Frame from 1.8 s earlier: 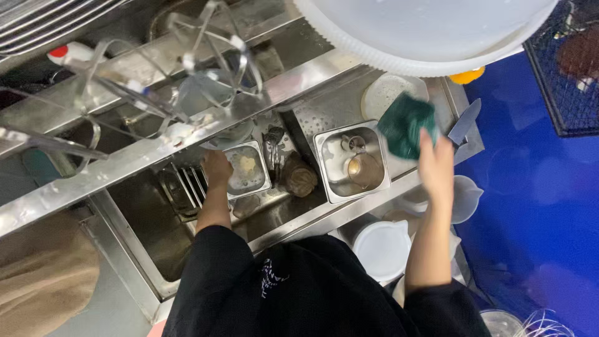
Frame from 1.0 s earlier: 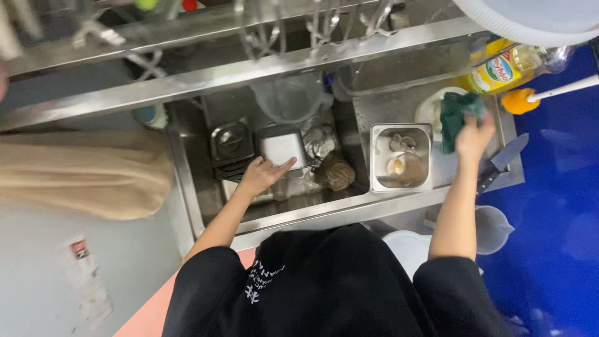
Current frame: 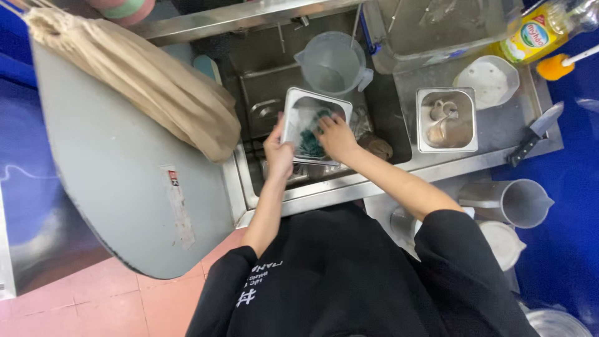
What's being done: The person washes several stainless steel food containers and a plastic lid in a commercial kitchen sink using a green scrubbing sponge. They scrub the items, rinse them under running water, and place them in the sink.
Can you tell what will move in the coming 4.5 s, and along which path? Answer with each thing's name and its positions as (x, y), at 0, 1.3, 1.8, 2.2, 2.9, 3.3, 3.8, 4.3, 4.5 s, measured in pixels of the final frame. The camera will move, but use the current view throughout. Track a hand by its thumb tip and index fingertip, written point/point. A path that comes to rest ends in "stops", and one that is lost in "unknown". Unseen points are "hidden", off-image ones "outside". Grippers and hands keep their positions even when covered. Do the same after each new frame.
green scrubbing pad: (314, 139) (358, 125) (344, 97) (331, 123) (332, 130) (343, 114) (357, 94) (349, 86) (389, 87)
square stainless steel container: (316, 126) (326, 134) (328, 130) (318, 116) (312, 91) (334, 116) (328, 134) (328, 142) (342, 105)
left hand: (292, 148)/(287, 116) (305, 117)/(304, 132) (314, 114)/(316, 123) (287, 100)/(296, 115) (317, 118)/(314, 113) (311, 127)/(323, 136) (290, 112)/(298, 120) (327, 89)/(321, 106) (299, 96)/(313, 108)
right hand: (316, 134)/(319, 131) (356, 110)/(351, 117) (326, 109)/(331, 94) (321, 138)/(312, 122) (341, 116)/(322, 114) (336, 130)/(327, 126) (353, 102)/(348, 106) (345, 90)/(346, 100) (385, 86)/(371, 90)

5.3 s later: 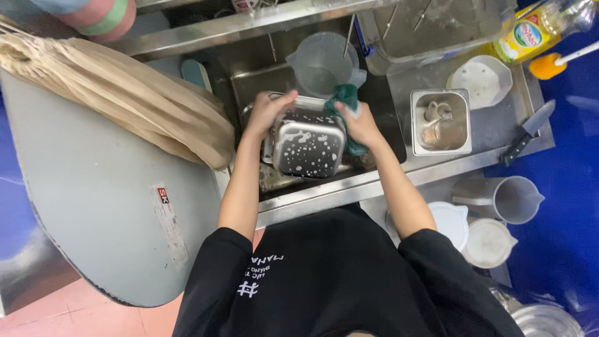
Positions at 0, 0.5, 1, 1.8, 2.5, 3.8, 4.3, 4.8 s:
green scrubbing pad: (345, 108) (344, 129) (324, 153) (371, 152) (502, 149) (365, 114) (322, 157) (346, 116)
square stainless steel container: (307, 140) (297, 126) (308, 140) (329, 152) (324, 143) stops
clear glass cup: (438, 136) (438, 136) (438, 136) (438, 136) (447, 132) (370, 111) (335, 148) (330, 127)
left hand: (293, 94)/(294, 100) (264, 102)/(273, 109) (265, 135)/(289, 136) (323, 158)/(315, 154) (449, 149)/(460, 127) (370, 129)/(373, 78) (339, 159)/(353, 118) (327, 108)/(329, 103)
right hand: (336, 108)/(338, 115) (341, 121)/(338, 125) (327, 152)/(333, 147) (369, 145)/(368, 139) (523, 156)/(504, 132) (366, 124)/(362, 117) (340, 154)/(338, 152) (349, 118)/(352, 111)

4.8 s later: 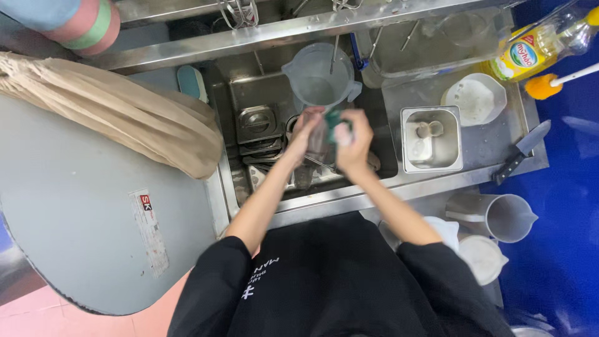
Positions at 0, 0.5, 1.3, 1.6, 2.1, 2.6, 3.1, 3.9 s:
green scrubbing pad: (336, 125) (329, 118) (352, 125) (356, 121) (344, 169) (478, 102) (458, 112) (343, 99)
clear glass cup: (319, 137) (315, 130) (332, 136) (347, 140) (318, 137) (324, 120) (324, 120) hidden
left hand: (318, 116)/(321, 110) (309, 117)/(321, 112) (321, 118)/(324, 120) (348, 151)/(340, 125) (324, 138)/(304, 138) (308, 146)/(287, 137) (276, 89)/(257, 93) (296, 117)/(299, 125)
right hand: (339, 127)/(342, 120) (334, 124)/(333, 104) (362, 119)/(353, 110) (367, 129)/(367, 114) (349, 161)/(341, 159) (495, 96)/(488, 94) (450, 113)/(451, 100) (346, 97)/(352, 87)

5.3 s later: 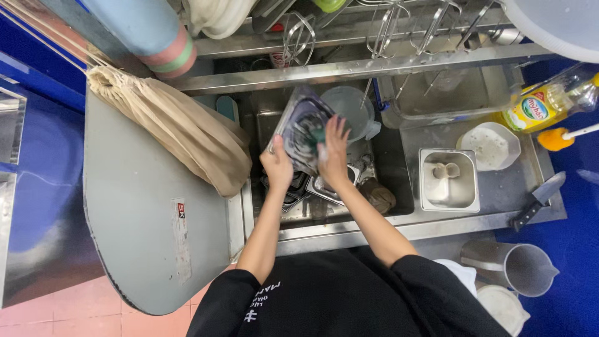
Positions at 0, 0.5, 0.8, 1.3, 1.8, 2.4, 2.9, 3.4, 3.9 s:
green scrubbing pad: (316, 138) (331, 106) (321, 120) (349, 106) (327, 142) (398, 153) (362, 126) (360, 198) (359, 202)
square stainless steel lid: (305, 131) (318, 130) (312, 120) (315, 126) (350, 144) (338, 137) (367, 159) (345, 174) (339, 185)
left hand: (283, 135)/(291, 148) (305, 145)/(307, 151) (304, 135)/(304, 143) (290, 133)/(292, 151) (315, 135)/(316, 155) (308, 136)/(311, 142) (351, 141)/(351, 142) (326, 159)/(313, 166) (289, 162)/(266, 159)
right hand: (318, 136)/(331, 108) (328, 122)/(339, 96) (310, 130)/(319, 106) (347, 111)/(354, 90) (320, 143)/(327, 119) (430, 152)/(416, 139) (377, 122)/(366, 117) (368, 172)/(350, 177) (351, 180)/(365, 196)

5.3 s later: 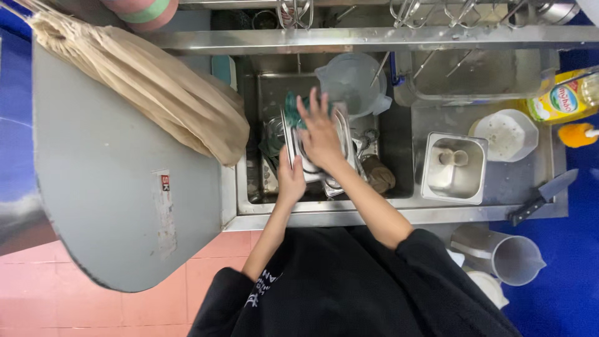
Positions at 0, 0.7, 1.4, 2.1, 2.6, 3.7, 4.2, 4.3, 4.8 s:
green scrubbing pad: (296, 111) (292, 147) (320, 155) (307, 174) (358, 145) (369, 168) (379, 169) (381, 165) (329, 110)
square stainless steel lid: (316, 142) (297, 126) (307, 136) (303, 165) (321, 164) (346, 168) stops
square stainless steel lid: (273, 136) (273, 136) (273, 136) (273, 136) hidden (289, 130) (289, 130) (291, 126) (312, 119)
left hand: (296, 157)/(291, 143) (279, 144)/(259, 121) (290, 148)/(277, 128) (261, 132)/(259, 117) (291, 134)/(283, 123) (282, 135)/(279, 143) (289, 130)/(285, 133) (290, 130)/(286, 132) (299, 145)/(298, 139)
right hand: (299, 137)/(299, 107) (301, 162)/(296, 141) (315, 164)/(319, 141) (310, 198)/(293, 180) (360, 135)/(343, 134) (359, 173)/(369, 187) (377, 179)/(393, 164) (371, 175)/(390, 167) (329, 136)/(332, 118)

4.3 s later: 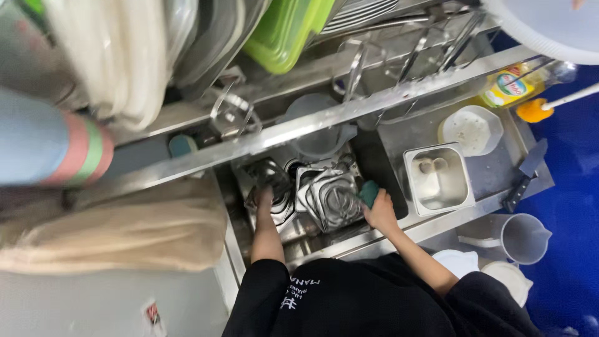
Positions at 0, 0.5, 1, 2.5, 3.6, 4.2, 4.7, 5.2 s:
green scrubbing pad: (369, 193) (301, 178) (294, 194) (324, 175) (367, 199) (394, 171) (373, 196) (358, 212)
square stainless steel lid: (268, 176) (287, 183) (270, 193) (270, 193) (347, 170) (353, 201) (342, 209) (324, 202)
left hand: (268, 183)/(265, 185) (283, 216)/(279, 208) (276, 234)/(272, 223) (256, 228)/(253, 218) (335, 199)/(331, 192) (330, 203)/(322, 199) (327, 193)/(324, 205) (297, 196)/(301, 208)
right hand: (362, 206)/(378, 192) (310, 202)/(307, 185) (297, 228)/(280, 210) (328, 175)/(319, 160) (348, 218)/(362, 195) (397, 187)/(369, 181) (347, 212)/(331, 217) (369, 203)/(355, 206)

